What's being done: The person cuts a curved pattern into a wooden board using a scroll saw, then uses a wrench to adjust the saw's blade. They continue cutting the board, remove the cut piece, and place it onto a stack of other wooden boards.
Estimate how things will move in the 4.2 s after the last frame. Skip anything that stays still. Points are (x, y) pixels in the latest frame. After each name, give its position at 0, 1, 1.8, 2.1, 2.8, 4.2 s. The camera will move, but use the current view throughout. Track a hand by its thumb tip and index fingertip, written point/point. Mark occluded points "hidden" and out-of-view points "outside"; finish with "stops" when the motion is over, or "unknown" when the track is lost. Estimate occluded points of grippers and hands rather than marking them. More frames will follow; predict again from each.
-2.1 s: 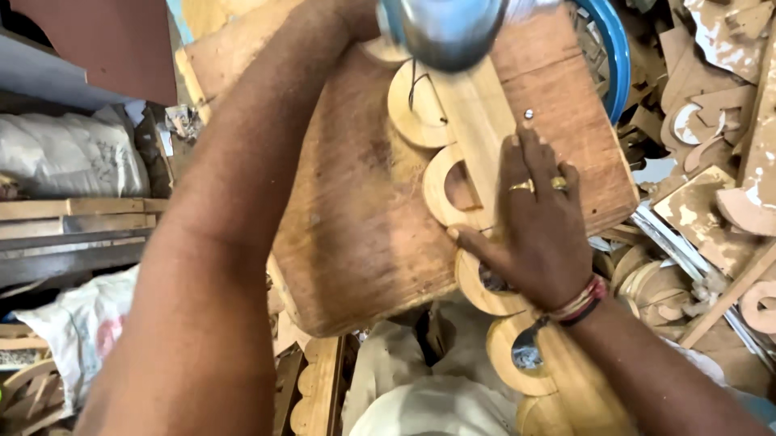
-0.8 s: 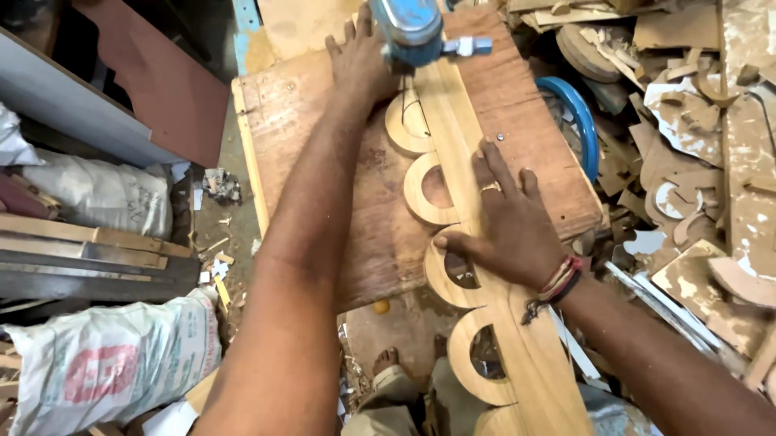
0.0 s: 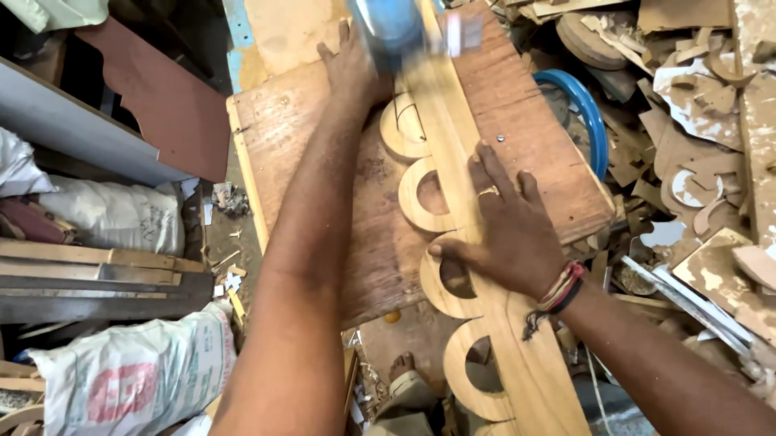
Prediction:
wooden board with arch cutouts: (483, 230) (471, 226) (459, 223) (458, 225) (466, 239) (444, 210)
left hand: (408, 75)/(379, 19) (398, 63)/(381, 10) (392, 28)/(391, 29) (393, 30)/(390, 22) (391, 50)/(385, 33) (392, 175)/(370, 151)
right hand: (432, 254)/(480, 163) (418, 251)/(476, 178) (409, 247)/(471, 162) (412, 247)/(474, 160) (417, 66)/(412, 58) (363, 61)/(379, 52)

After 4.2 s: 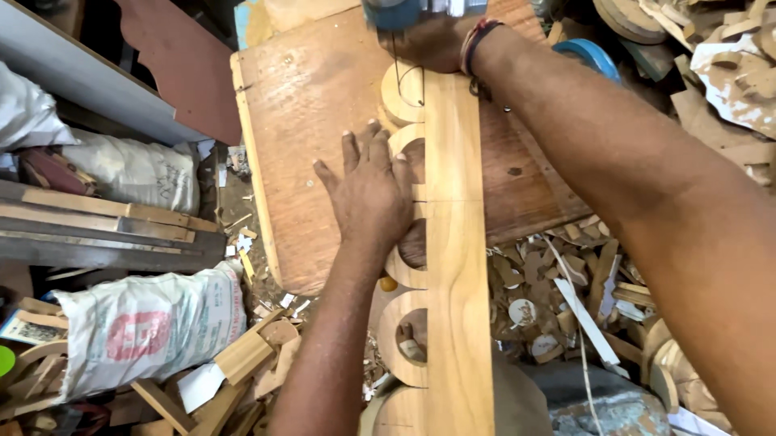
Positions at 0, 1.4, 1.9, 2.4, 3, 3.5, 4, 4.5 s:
wooden board with arch cutouts: (456, 202) (438, 212) (430, 213) (426, 241) (419, 270) (415, 271) (409, 273) (406, 275)
left hand: (403, 162)/(382, 133) (397, 161)/(384, 130) (393, 158)/(384, 128) (395, 198)/(384, 165) (445, 282)/(371, 224) (441, 280)/(370, 223) (435, 279)/(368, 217) (431, 281)/(366, 217)
right hand: (383, 32)/(402, 22) (417, 40)/(435, 35) (424, 32)/(439, 36) (427, 84)/(435, 70) (435, 123)/(427, 95) (437, 124)/(441, 109) (440, 139)/(440, 107) (451, 124)/(465, 124)

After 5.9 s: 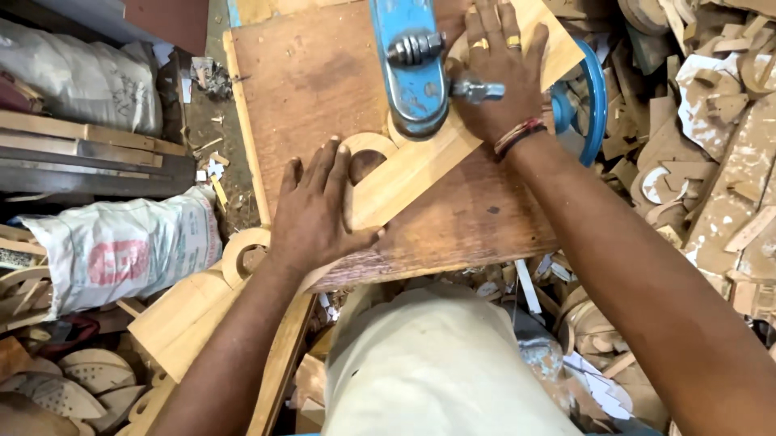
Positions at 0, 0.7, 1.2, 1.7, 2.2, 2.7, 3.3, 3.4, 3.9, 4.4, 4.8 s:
wooden board with arch cutouts: (361, 208) (360, 205) (356, 197) (351, 191) (349, 190) (346, 178) (344, 174) (342, 172) (344, 172) (345, 172) (341, 167)
left hand: (385, 229)/(337, 144) (382, 229)/(343, 138) (373, 221)/(343, 129) (366, 220)/(345, 123) (364, 219)/(345, 121) (357, 210)/(345, 111) (354, 203)/(346, 105) stops
right hand: (449, 62)/(473, 10) (460, 63)/(484, 16) (464, 75)/(499, 20) (462, 81)/(496, 29) (440, 107)/(459, 56) (440, 105)/(461, 59) (442, 105)/(476, 65) (442, 103)/(478, 63) (444, 104)/(476, 75) (447, 103)/(475, 101) (447, 103)/(474, 92)

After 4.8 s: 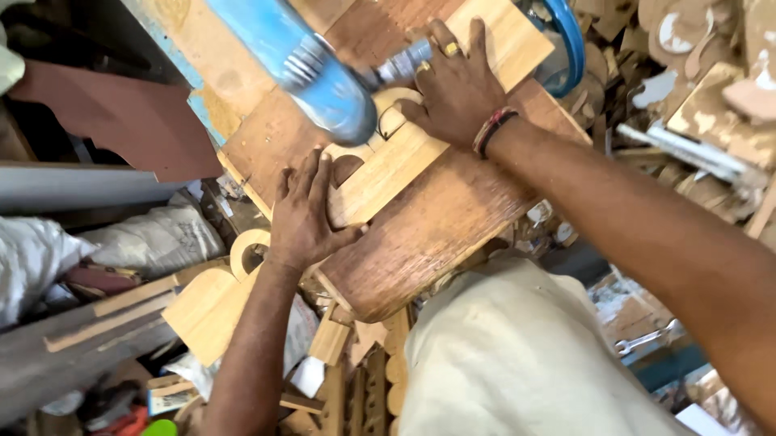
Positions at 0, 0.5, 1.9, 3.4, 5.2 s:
wooden board with arch cutouts: (343, 208) (355, 233) (372, 207) (376, 211) (389, 122)
blue saw handwheel: (552, 42) (552, 42) (553, 31) (525, 47) (525, 47)
left hand: (368, 232)/(323, 155) (240, 145)/(263, 152) (386, 239)/(334, 188) (384, 252)/(333, 187) (413, 187)/(357, 126)
right hand: (403, 109)/(424, 86) (425, 109)/(413, 48) (528, 15)/outside (436, 153)/(433, 126) (572, 342)/(588, 345)

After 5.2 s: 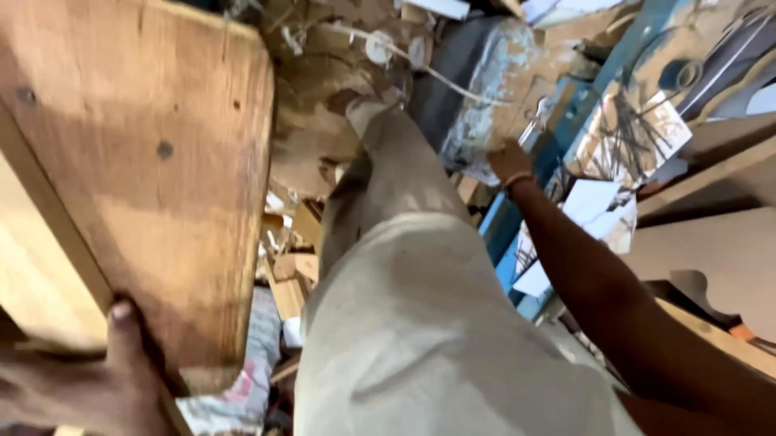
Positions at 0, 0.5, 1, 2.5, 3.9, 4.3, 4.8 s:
wooden board with arch cutouts: (42, 272) hidden hidden outside outside outside outside
steel open-end wrench: (532, 126) (527, 101) hidden outside outside (122, 423) outside
right hand: (491, 154)/(507, 141) (503, 135)/(514, 134) (525, 106)/(527, 112) outside (162, 335)/(142, 331) (166, 336)/(135, 345) outside

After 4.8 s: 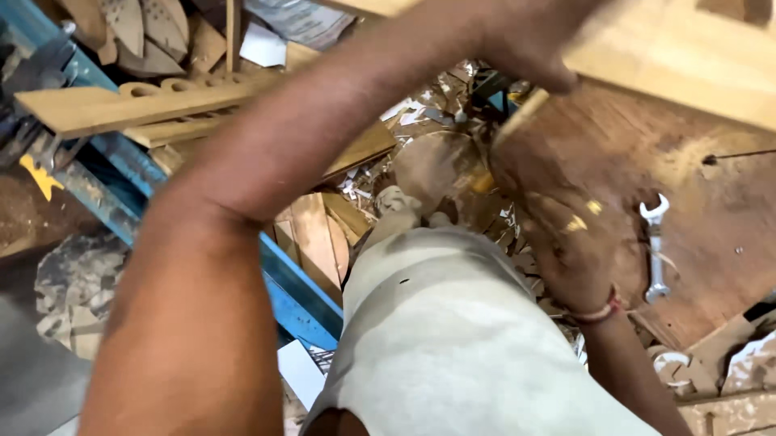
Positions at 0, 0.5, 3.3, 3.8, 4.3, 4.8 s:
wooden board with arch cutouts: (618, 42) hidden (186, 102) (186, 102) hidden hidden
scalloped wooden board without cutouts: (358, 151) (358, 151) (305, 153) outside hidden hidden
right hand: (531, 214)/(539, 197) (523, 113)/(529, 90) (577, 154)/(589, 132) (579, 7)/outside outside outside

